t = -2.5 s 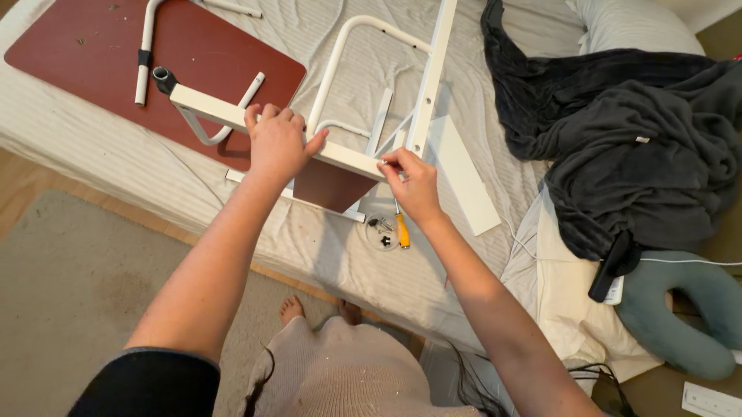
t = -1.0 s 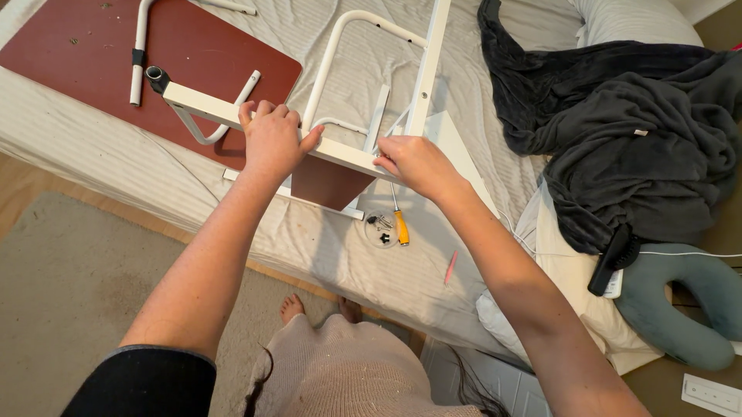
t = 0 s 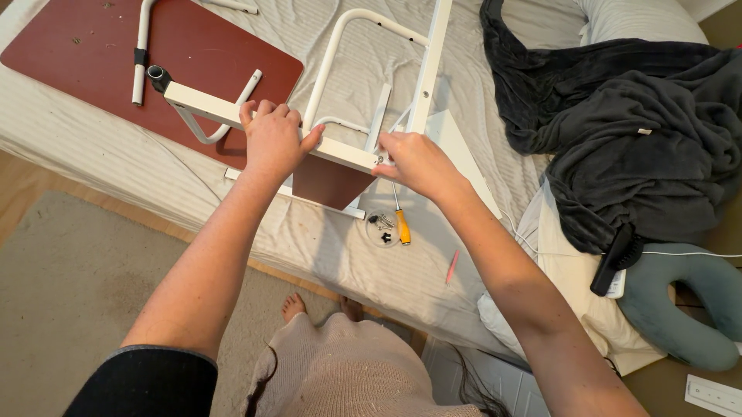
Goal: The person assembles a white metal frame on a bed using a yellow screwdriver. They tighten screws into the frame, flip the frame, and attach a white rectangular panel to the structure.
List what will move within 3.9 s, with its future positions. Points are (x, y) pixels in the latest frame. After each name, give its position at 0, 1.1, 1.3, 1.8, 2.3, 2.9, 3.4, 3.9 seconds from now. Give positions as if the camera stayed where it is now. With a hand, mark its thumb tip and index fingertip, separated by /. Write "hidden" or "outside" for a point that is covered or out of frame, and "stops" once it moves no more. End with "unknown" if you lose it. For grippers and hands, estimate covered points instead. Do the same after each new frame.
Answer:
left hand: (320, 127)/(292, 128) (321, 126)/(292, 127) (322, 126)/(292, 127) (320, 126)/(291, 126) (321, 126)/(292, 125) (321, 125)/(293, 125) (323, 127)/(294, 127) (357, 181)/(355, 119)

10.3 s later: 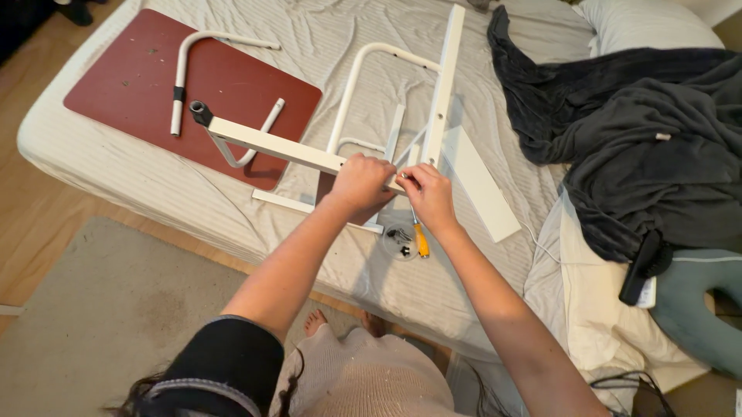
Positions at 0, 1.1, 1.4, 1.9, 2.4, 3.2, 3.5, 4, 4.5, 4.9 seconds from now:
small metal screw: (401, 175) (399, 176) (400, 176) (404, 181) (404, 178) (386, 172) (351, 163) (348, 169) (346, 165) (340, 169)
left hand: (392, 194)/(385, 181) (387, 195)/(382, 180) (387, 194)/(382, 179) (389, 198)/(384, 182) (390, 199)/(390, 177) (328, 181)/(318, 160) stops
right hand: (398, 179)/(403, 175) (397, 181)/(401, 176) (396, 180)/(401, 176) (401, 182)/(406, 180) (400, 182)/(405, 179) (377, 173)/(379, 168) (348, 164)/(351, 159) (347, 170)/(350, 166) (346, 169)/(350, 164) (349, 174)/(344, 163)

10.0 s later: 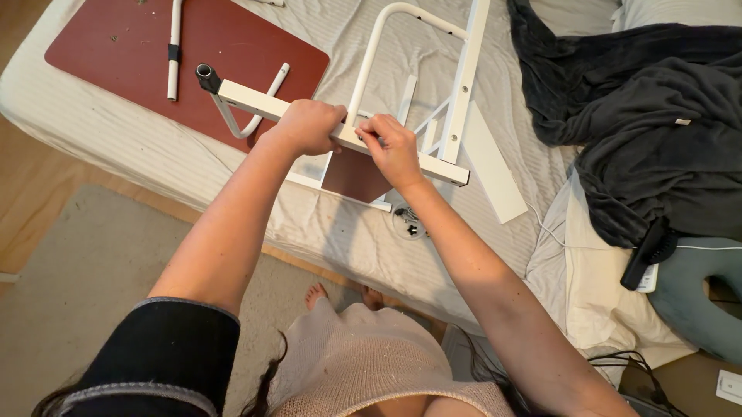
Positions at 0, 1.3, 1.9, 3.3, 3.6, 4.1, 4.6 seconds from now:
small metal screw: (359, 131) (357, 128) (357, 129) (361, 147) (362, 145) stops
left hand: (336, 153)/(334, 123) (332, 140)/(333, 120) (337, 153)/(332, 130) (341, 156)/(337, 130) (344, 160)/(337, 128) (329, 170)/(307, 150) (331, 141)/(345, 143)

